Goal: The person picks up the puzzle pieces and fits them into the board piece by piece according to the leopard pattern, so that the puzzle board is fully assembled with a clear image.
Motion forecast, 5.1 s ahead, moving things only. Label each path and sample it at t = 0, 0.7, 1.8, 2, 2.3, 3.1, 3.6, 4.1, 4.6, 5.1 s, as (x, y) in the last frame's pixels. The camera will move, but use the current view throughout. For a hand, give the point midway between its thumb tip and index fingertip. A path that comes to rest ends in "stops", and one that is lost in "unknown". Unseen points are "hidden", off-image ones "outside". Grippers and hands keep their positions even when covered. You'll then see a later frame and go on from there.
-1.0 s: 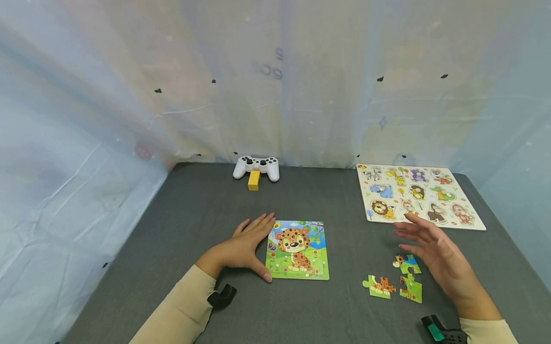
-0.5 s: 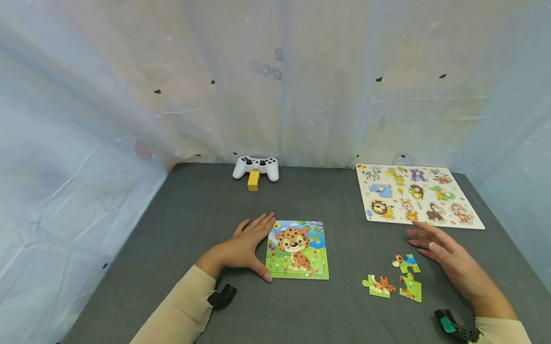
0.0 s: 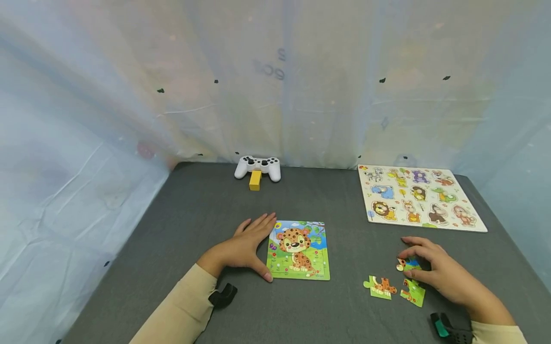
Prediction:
blue and green jigsaw piece: (410, 265) (387, 250) (317, 246) stops
green jigsaw piece with orange leopard body: (381, 288) (381, 288) (381, 288) (381, 288) (381, 288) (381, 288) (381, 288) (381, 288) (379, 286) (381, 270)
right hand: (399, 267) (382, 249) (319, 242) (315, 241) (317, 241) (309, 256) (358, 240) (395, 235) (368, 277) (371, 275)

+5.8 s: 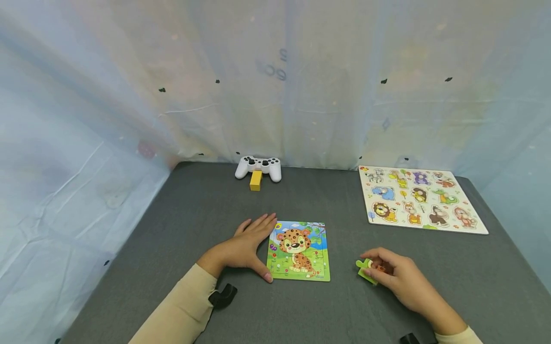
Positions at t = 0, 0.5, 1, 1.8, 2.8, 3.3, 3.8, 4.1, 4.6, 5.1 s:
green jigsaw piece with orange leopard body: (373, 270) (349, 271) (324, 268) (300, 260) stops
right hand: (358, 265) (344, 271) (323, 264) (301, 259) (295, 278) (331, 261) (393, 244) (415, 249) (400, 287) (408, 291)

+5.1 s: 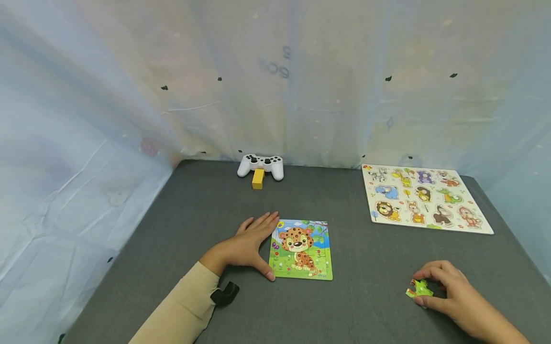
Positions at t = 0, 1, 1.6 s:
green corner jigsaw piece: (419, 289) (358, 265) (321, 254)
right hand: (411, 291) (349, 259) (316, 248)

